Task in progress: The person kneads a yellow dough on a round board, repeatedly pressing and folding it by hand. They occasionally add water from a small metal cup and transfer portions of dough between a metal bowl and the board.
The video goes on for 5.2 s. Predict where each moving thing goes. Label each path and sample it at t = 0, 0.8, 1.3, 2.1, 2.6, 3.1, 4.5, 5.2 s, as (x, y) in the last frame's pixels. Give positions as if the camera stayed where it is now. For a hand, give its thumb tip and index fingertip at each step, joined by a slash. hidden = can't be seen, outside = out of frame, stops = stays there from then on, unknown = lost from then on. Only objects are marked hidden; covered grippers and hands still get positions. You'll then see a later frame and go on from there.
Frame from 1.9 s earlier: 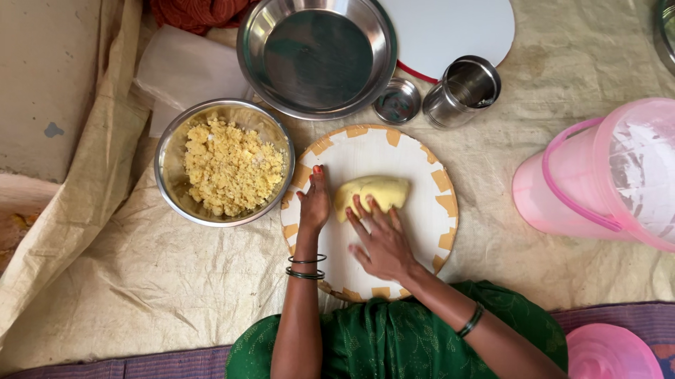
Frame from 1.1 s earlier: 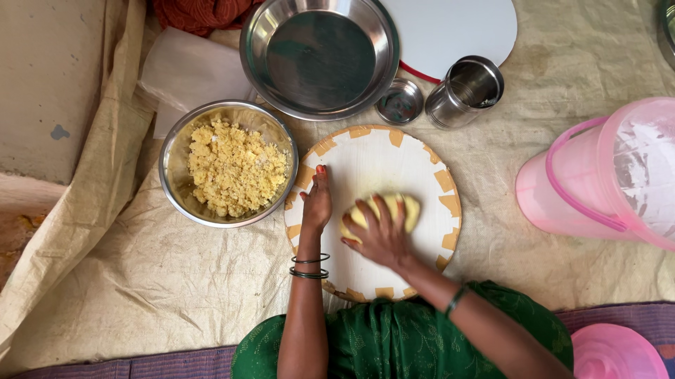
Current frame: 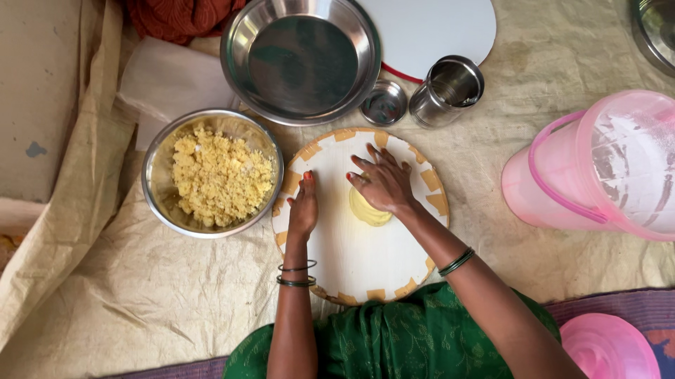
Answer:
smooth yellow dough ball: (372, 201) (351, 208) (376, 183) (356, 180) (356, 180) (357, 200) (371, 179) (368, 202)
right hand: (349, 179)/(353, 159) (334, 212)/(342, 187) (390, 151)/(379, 156) (383, 181)/(388, 147) (366, 168)/(361, 137) (336, 201)/(341, 173) (361, 199)/(359, 177) (357, 216)/(367, 184)

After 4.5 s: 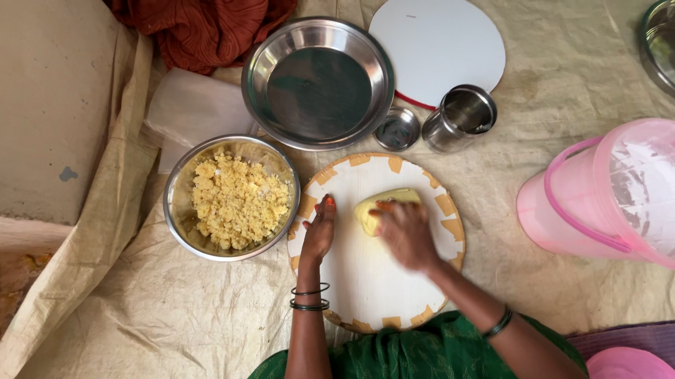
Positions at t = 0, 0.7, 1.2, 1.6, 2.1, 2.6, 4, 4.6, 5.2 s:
smooth yellow dough ball: (385, 208) (382, 232) (378, 209) (375, 235) (380, 229) (388, 234) (371, 153) (304, 114) (318, 110)
left hand: (330, 201)/(325, 194) (331, 202)/(325, 196) (332, 203)/(326, 196) (335, 205)/(323, 197) (362, 210)/(372, 205) (352, 217)/(347, 197) (299, 196)/(288, 183) (287, 196)/(283, 182) (256, 208)/(238, 207)
right hand: (376, 229)/(373, 206) (372, 246)/(381, 214) (351, 194)/(352, 175) (369, 241)/(366, 215) (392, 216)/(388, 206) (418, 203)/(395, 197) (387, 129)/(369, 133) (313, 94)/(323, 73) (338, 264)/(350, 222)

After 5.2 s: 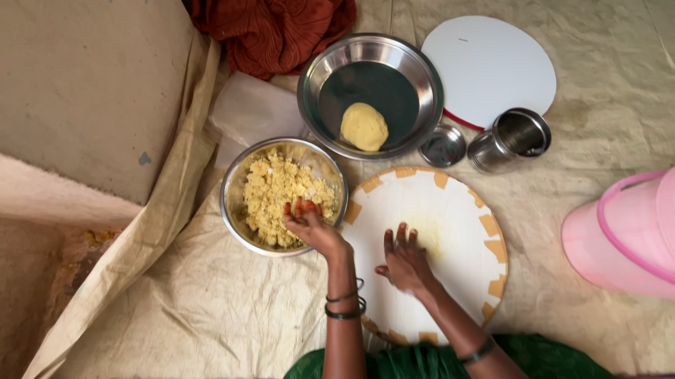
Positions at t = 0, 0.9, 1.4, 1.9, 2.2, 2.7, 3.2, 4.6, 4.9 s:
steel bowl of crumbly dough: (284, 197) (287, 191) (342, 208) (373, 199) (387, 210) (388, 214) (383, 211) (389, 212) (388, 212)
left hand: (309, 208)/(292, 207) (295, 230)/(301, 230) (339, 262)/(339, 259) (341, 250)/(338, 239) (348, 245)/(331, 207) (347, 246)/(334, 202) stops
right hand: (377, 272)/(391, 232) (376, 273)/(396, 228) (384, 271)/(400, 238) (429, 238)/(422, 231) (456, 238)/(456, 230) (389, 190)/(396, 175) (391, 186)/(393, 185) (418, 237)/(411, 241) (400, 209)/(401, 206)

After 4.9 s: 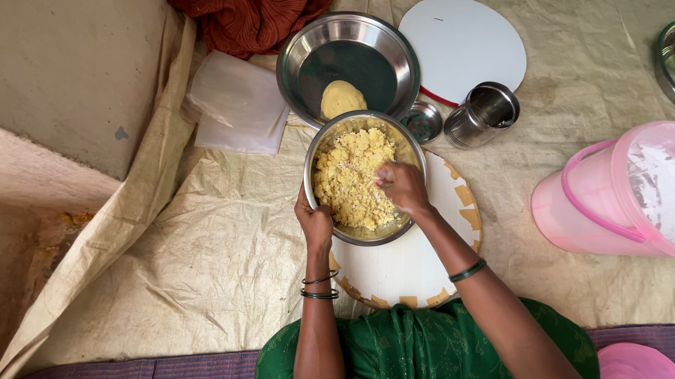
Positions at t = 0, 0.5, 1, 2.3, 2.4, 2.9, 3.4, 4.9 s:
steel bowl of crumbly dough: (365, 178) (364, 180) (366, 179) (359, 178) (359, 178) (363, 176) (360, 177) (330, 169)
left hand: (325, 210)/(311, 170) (324, 211)/(309, 173) (324, 209)/(311, 171) (320, 209)/(304, 171) (319, 208)/(305, 171) (320, 212)/(309, 177) (318, 211)/(304, 176) (298, 209)/(280, 179)
right hand: (377, 177)/(378, 175) (358, 168)/(361, 138) (350, 217)/(359, 187) (346, 203)/(358, 178) (340, 219)/(354, 186) (357, 199)/(372, 174) (338, 212)/(354, 178) (417, 192)/(418, 182)

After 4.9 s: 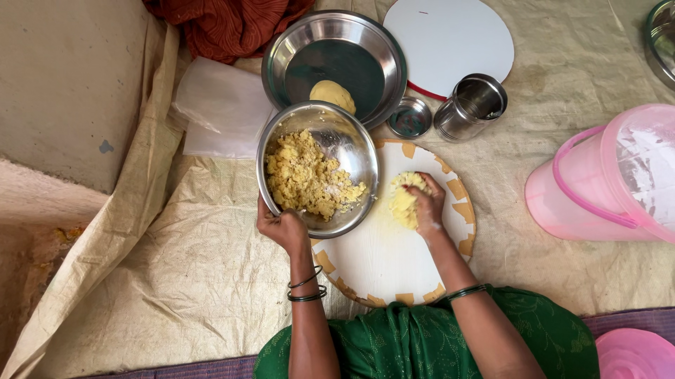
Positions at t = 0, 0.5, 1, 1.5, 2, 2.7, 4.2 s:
portion of crumbly yellow dough: (407, 200) (391, 206) (391, 211) (394, 204) stops
right hand: (408, 187)/(409, 177) (382, 209)/(389, 194) (410, 204)/(393, 189) (411, 191)/(395, 183) (318, 183)/(329, 154) (321, 195)/(326, 178) (327, 219)/(324, 206)

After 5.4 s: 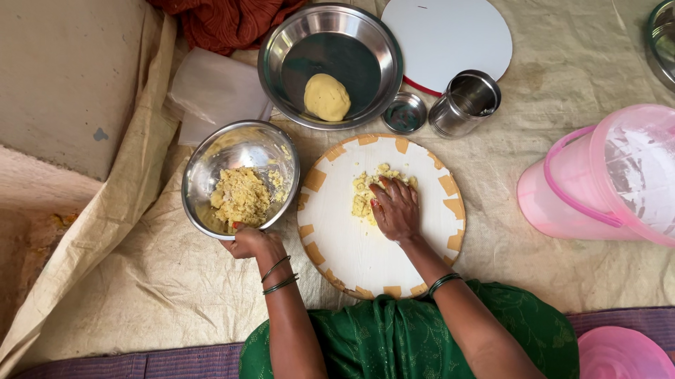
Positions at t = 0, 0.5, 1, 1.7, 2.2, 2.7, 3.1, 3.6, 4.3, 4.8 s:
left hand: (234, 228)/(224, 222) (300, 207)/(256, 220) (364, 206)/(345, 188) (359, 197)/(345, 182) (394, 213)/(351, 177) (425, 253)/(425, 207) (355, 187)/(327, 172) (357, 194)/(348, 177) (357, 203)/(356, 178) (347, 193)/(339, 175)
right hand: (375, 203)/(372, 185) (375, 203)/(374, 189) (379, 204)/(377, 189) (387, 188)/(389, 182) (395, 186)/(397, 181) (446, 204)/(443, 193) (417, 196)/(419, 180) (363, 213)/(367, 181) (365, 197)/(373, 183) (351, 224)/(354, 205)

